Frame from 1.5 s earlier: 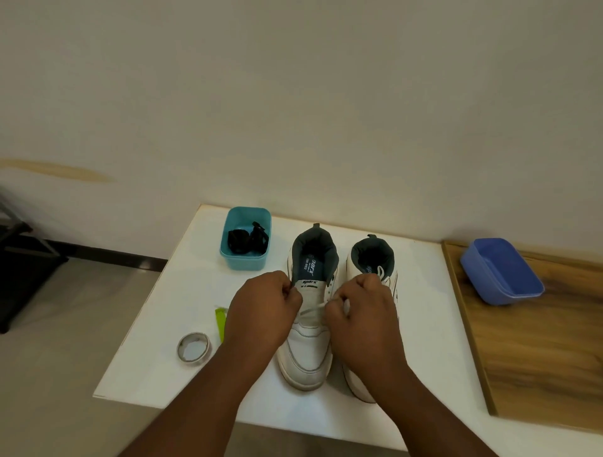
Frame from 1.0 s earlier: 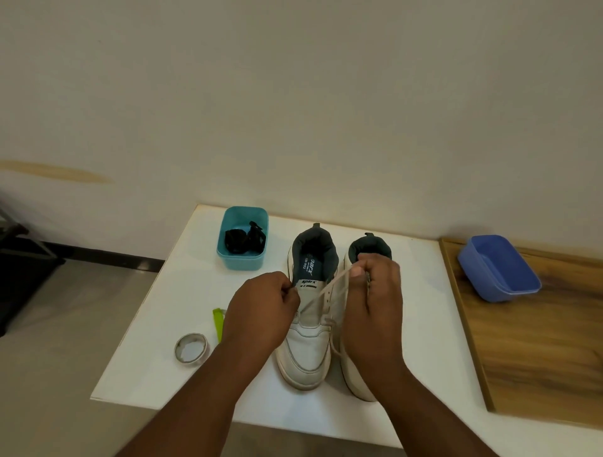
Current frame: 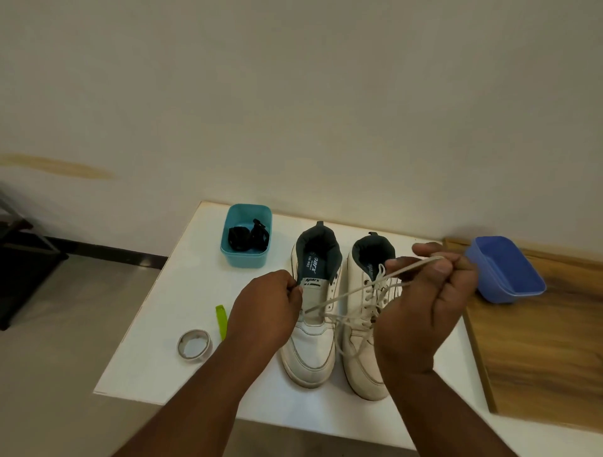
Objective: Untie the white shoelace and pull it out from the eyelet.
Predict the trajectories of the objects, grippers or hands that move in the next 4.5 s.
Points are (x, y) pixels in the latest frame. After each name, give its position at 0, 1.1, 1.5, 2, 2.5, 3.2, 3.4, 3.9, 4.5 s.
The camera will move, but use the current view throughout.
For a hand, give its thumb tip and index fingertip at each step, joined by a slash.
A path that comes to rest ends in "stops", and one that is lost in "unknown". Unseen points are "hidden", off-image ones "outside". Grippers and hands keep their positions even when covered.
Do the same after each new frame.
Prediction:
white shoelace: (377, 282) (328, 278) (322, 284) (336, 251) (293, 290) (322, 316) (318, 308) (323, 323) (286, 267)
left hand: (297, 280)/(293, 286) (318, 289)/(313, 311) (308, 282)/(317, 286) (336, 312)/(347, 282) (341, 327)/(335, 304) (316, 313)/(333, 290) (304, 284)/(308, 279) (325, 304)/(321, 300) (250, 248)/(263, 241)
right hand: (440, 264)/(426, 254) (325, 290)/(325, 279) (314, 304)/(315, 280) (335, 268)/(338, 245) (321, 279)/(303, 261) (318, 316)/(322, 307) (328, 305)/(324, 301) (316, 314)/(330, 285) (335, 308)/(321, 293)

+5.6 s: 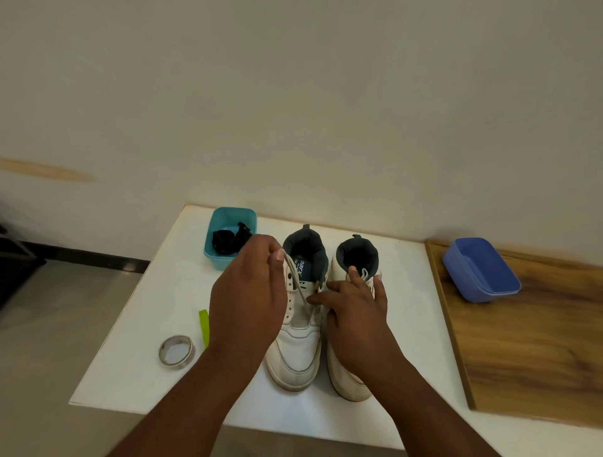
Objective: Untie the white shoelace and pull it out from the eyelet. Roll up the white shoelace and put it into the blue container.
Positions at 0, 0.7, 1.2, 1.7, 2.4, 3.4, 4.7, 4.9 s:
white shoelace: (296, 281) (295, 272) (283, 260) (288, 262) (458, 371) hidden hidden hidden
left hand: (275, 248)/(274, 253) (288, 278)/(290, 246) (297, 288)/(296, 286) (313, 273)/(311, 268) (239, 167)/(268, 117) unknown
right hand: (330, 304)/(305, 292) (310, 311)/(307, 302) (315, 311)/(306, 301) (314, 288)/(334, 245) (409, 252)/(401, 268) unknown

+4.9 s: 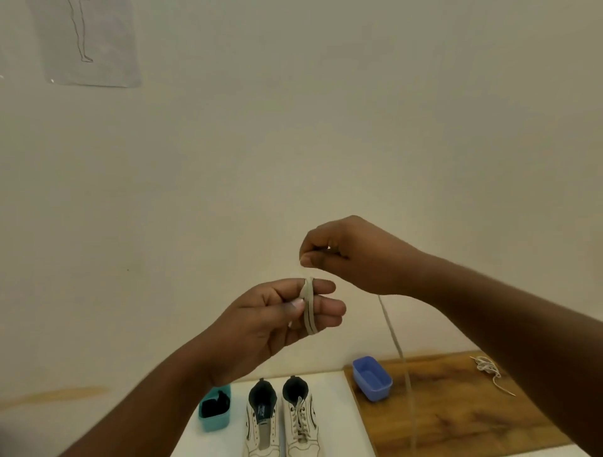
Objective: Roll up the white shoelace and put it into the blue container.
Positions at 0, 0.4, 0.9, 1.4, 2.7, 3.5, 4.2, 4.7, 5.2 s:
white shoelace: (309, 303) (278, 276) (301, 301) (306, 320) (285, 318) (282, 362) (280, 364) (281, 374) (288, 381)
left hand: (301, 301)/(330, 289) (269, 274)/(292, 254) (292, 296)/(321, 281) (293, 321)/(322, 308) (289, 335)/(312, 319) (288, 365)/(303, 344) (283, 366)/(299, 344) (278, 373)/(295, 356) (289, 392)/(303, 375)
right hand: (305, 253)/(303, 260) (302, 359)/(299, 367) (312, 293)/(309, 302) (312, 262)/(308, 269) (284, 318)/(288, 317) (287, 384)/(286, 377) (288, 413)/(298, 404) (295, 398)/(298, 394) (314, 412)/(299, 395)

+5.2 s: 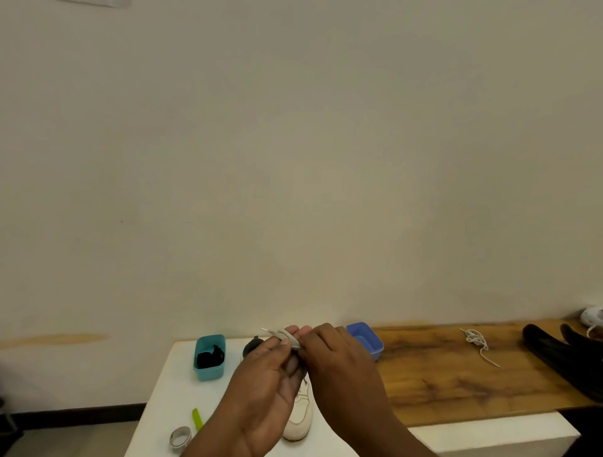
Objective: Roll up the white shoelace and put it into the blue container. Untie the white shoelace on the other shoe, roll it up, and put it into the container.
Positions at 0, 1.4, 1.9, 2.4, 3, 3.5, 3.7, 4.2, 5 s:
white shoelace: (286, 338) (302, 361) (316, 322) (362, 319) (356, 333) (357, 344) (356, 344) hidden hidden
left hand: (288, 349)/(302, 334) (273, 357)/(255, 331) (315, 344)/(297, 300) (342, 355)/(333, 325) (351, 344)/(347, 330) (356, 348)/(349, 334) (358, 351)/(349, 334) (357, 348)/(346, 329) (274, 357)/(265, 327)
right hand: (311, 369)/(297, 353) (316, 353)/(316, 361) (328, 323)/(325, 329) (374, 318)/(372, 325) (361, 338)/(361, 341) (362, 347)/(367, 351) (364, 346)/(367, 346) (362, 331)/(359, 336) (323, 327)/(333, 303)

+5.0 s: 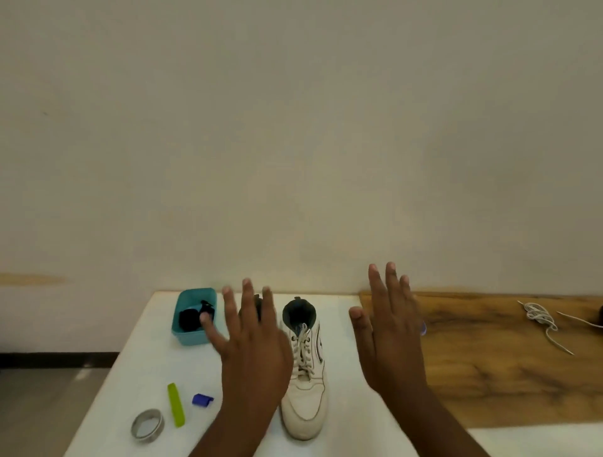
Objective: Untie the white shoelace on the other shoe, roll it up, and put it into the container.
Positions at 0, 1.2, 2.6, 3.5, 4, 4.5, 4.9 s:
white shoelace: (302, 352) (305, 356) (301, 355) (306, 373) stops
white sneaker: (303, 367) (303, 367) (303, 367) (304, 384) stops
left hand: (276, 338)/(263, 293) (288, 365)/(293, 338) (269, 316)/(274, 333) (296, 352)/(290, 349) (297, 342)/(300, 346) (288, 322)/(297, 336) (298, 350)/(288, 345)
right hand: (359, 305)/(376, 267) (315, 340)/(309, 329) (345, 326)/(344, 310) (319, 344)/(315, 353) (320, 351)/(313, 333) stops

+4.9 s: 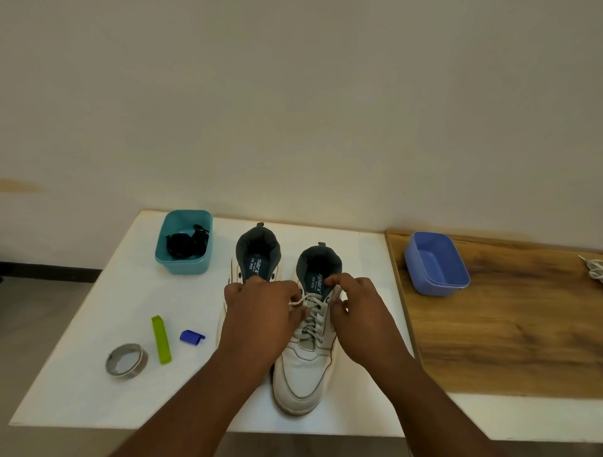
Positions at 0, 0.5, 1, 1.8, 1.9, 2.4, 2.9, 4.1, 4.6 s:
white shoelace: (312, 316) (295, 301) (306, 310) (314, 318) (313, 319) (318, 320) (310, 315) stops
left hand: (309, 293)/(297, 285) (259, 248)/(233, 230) (220, 233)/(144, 238) (299, 300)/(314, 282) (294, 307)/(311, 289) (318, 300)/(312, 301) (279, 277)/(285, 274) (243, 248)/(230, 234) (267, 258)/(250, 246)
right hand: (337, 296)/(329, 275) (310, 294)/(312, 277) (353, 271)/(347, 262) (374, 278)/(370, 260) (340, 288)/(325, 267) (343, 291)/(328, 288) (333, 285)/(328, 285) stops

